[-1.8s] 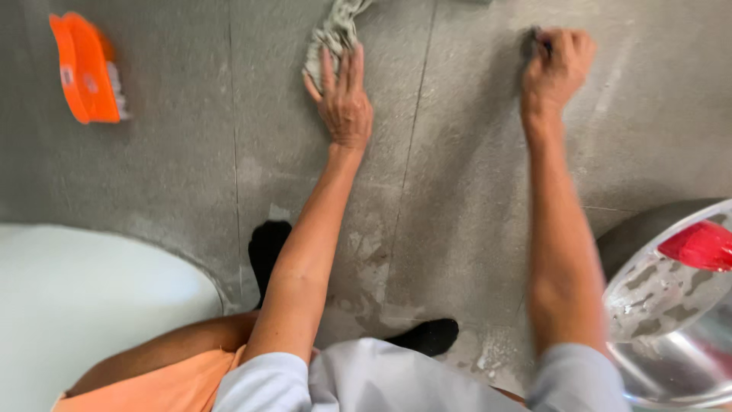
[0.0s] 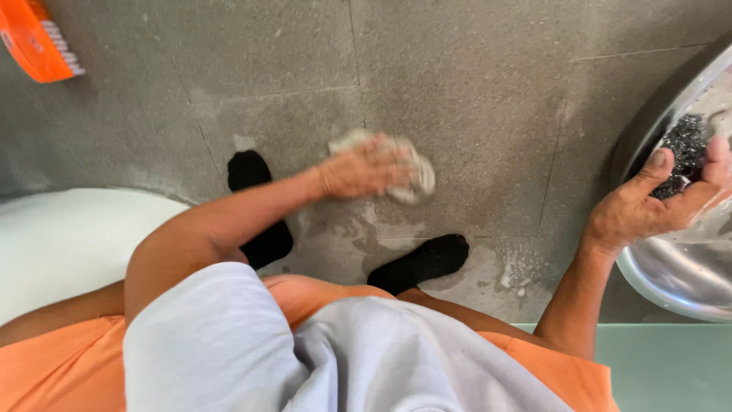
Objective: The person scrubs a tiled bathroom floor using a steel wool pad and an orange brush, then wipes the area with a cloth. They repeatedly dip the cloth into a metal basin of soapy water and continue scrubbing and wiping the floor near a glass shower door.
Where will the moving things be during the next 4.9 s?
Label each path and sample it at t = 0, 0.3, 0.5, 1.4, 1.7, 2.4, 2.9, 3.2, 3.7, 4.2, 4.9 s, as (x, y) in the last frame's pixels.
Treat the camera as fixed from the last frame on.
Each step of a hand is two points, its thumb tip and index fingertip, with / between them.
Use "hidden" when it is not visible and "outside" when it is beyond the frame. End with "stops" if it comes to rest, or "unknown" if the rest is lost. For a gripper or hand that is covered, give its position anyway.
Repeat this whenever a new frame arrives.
grey cleaning cloth: (389, 164) (233, 45) (371, 167) (522, 165) (509, 114) outside (613, 167) (551, 120) outside (553, 208) (676, 231)
steel wool pad: (683, 152) (684, 152) (681, 147) (668, 160) (659, 161) (692, 193) (663, 194) (664, 159) outside (612, 13) (612, 13)
large metal basin: (692, 195) (692, 195) (692, 195) (692, 195) (692, 195) (692, 195) outside outside outside outside outside
left hand: (387, 176)/(415, 171) (306, 31)/(300, 38) (364, 200)/(390, 182) (521, 190)/(563, 192) outside outside (681, 143)/(677, 129) (612, 86)/(606, 64) outside (543, 178)/(545, 175) (492, 108)/(501, 91)
right hand: (666, 154)/(709, 149) (660, 152)/(699, 149) (659, 152)/(700, 151) (669, 149)/(717, 142) (671, 154)/(722, 149) outside (716, 286)/outside (709, 232)/outside (724, 156)/outside (570, 195)/(595, 176) unknown

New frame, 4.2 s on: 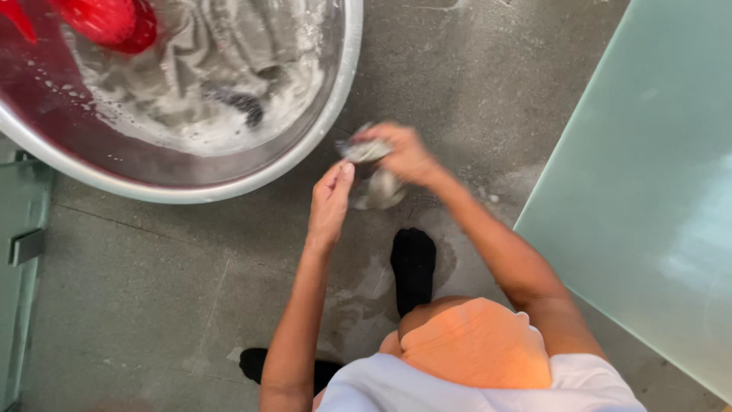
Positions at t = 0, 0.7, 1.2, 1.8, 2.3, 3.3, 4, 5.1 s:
grey cleaning cloth: (373, 169) (477, 55) outside outside (567, 43) (475, 183) hidden (531, 196)
frosted glass door: (646, 189) (646, 189) (646, 189) (646, 189) (646, 189) (646, 189) (673, 188) outside
left hand: (338, 171)/(345, 162) (287, 171)/(277, 160) (296, 171)/(277, 156) (298, 173)/(284, 162) (298, 174)/(284, 162) (287, 163)/(261, 143) (474, 240)/(496, 152) (488, 102)/(470, 68)

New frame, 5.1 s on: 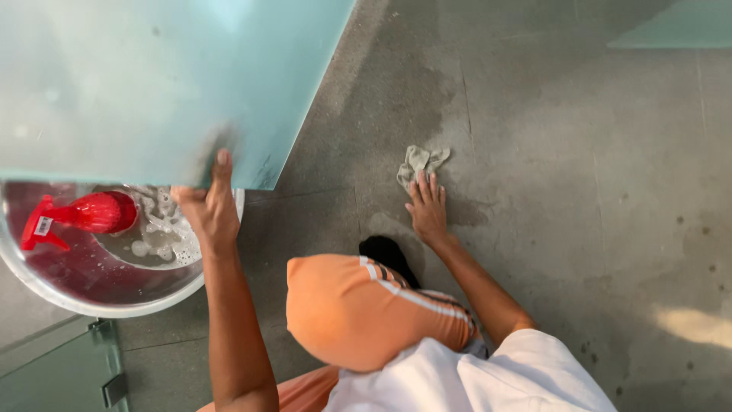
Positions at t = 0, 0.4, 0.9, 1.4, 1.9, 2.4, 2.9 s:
grey cleaning cloth: (421, 166) (406, 17) outside (520, 13) (481, 43) stops
frosted glass door: (160, 92) (173, 93) (197, 104) (179, 118) (227, 36) outside outside
left hand: (225, 151)/(218, 140) (221, 197)/(218, 211) (189, 235)/(148, 242) (183, 167)/(168, 172) (144, 116)/(135, 110) unknown
right hand: (407, 201)/(408, 180) (397, 44)/(387, 25) (508, 18)/(505, 2) (499, 38)/(498, 30) (470, 61)/(482, 30) (472, 60)/(471, 52) (463, 58)/(469, 44)

